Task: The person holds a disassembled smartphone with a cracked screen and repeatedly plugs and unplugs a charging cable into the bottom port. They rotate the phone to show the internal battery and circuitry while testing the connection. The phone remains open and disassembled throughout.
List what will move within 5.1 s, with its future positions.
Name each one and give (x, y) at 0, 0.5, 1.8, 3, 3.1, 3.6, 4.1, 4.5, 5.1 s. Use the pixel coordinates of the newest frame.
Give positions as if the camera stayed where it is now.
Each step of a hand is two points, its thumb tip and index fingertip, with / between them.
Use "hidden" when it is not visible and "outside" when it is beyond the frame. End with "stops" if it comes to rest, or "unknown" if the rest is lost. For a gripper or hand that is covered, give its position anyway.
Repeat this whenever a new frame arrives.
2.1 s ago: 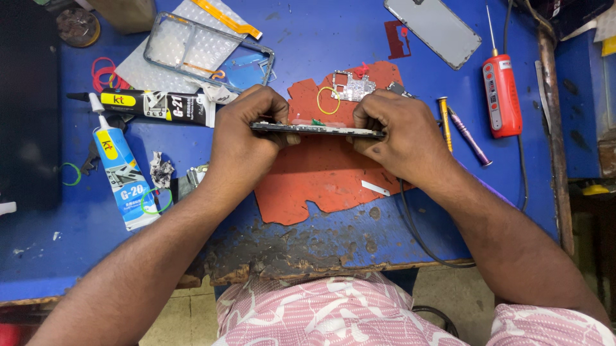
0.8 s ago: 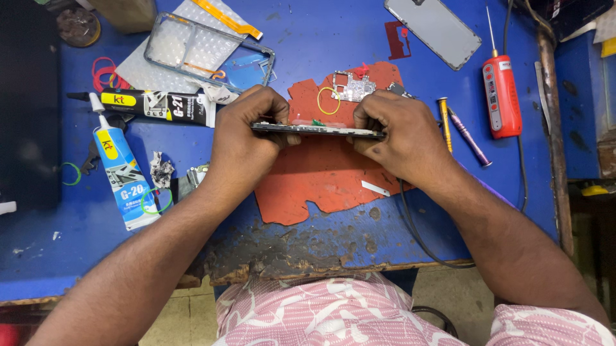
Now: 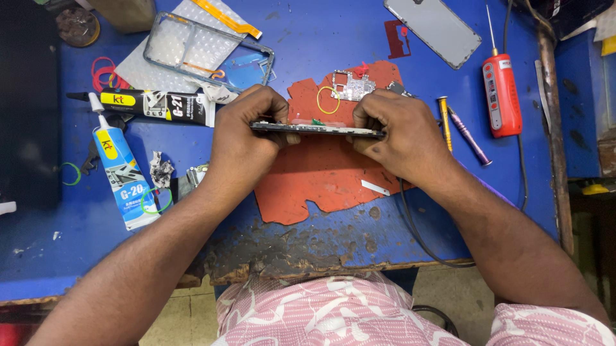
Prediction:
disassembled smartphone with exposed battery: (318, 130) (318, 130) (317, 129) (337, 133) (338, 134) (333, 134) (326, 137) (321, 139) (319, 138)
left hand: (297, 139)/(274, 124) (297, 139)/(276, 124) (297, 139)/(274, 125) (298, 140)/(296, 122) (299, 140)/(297, 122) (295, 145)/(293, 123) (288, 148)/(288, 126) (279, 144)/(286, 123) (275, 141)/(283, 123)
right hand: (357, 142)/(365, 125) (356, 141)/(366, 124) (357, 142)/(366, 126) (384, 105)/(402, 98) (372, 104)/(398, 94) (370, 109)/(395, 95) (377, 122)/(385, 105) (364, 129)/(377, 112) (363, 134)/(376, 116)

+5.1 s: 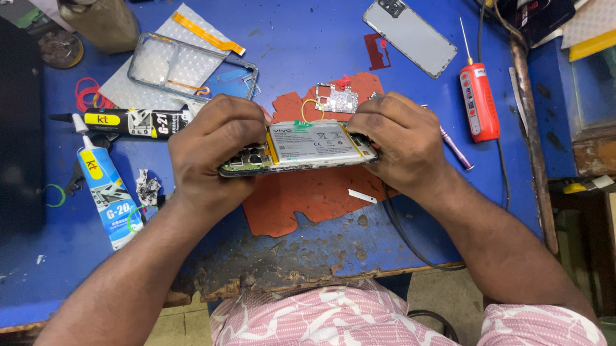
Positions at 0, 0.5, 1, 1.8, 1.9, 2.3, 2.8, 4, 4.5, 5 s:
disassembled smartphone with exposed battery: (298, 148) (296, 144) (296, 135) stops
left hand: (255, 152)/(261, 135) (263, 139)/(253, 131) (271, 143)/(260, 136) stops
right hand: (342, 142)/(352, 124) (346, 151)/(347, 129) (337, 153)/(347, 138) stops

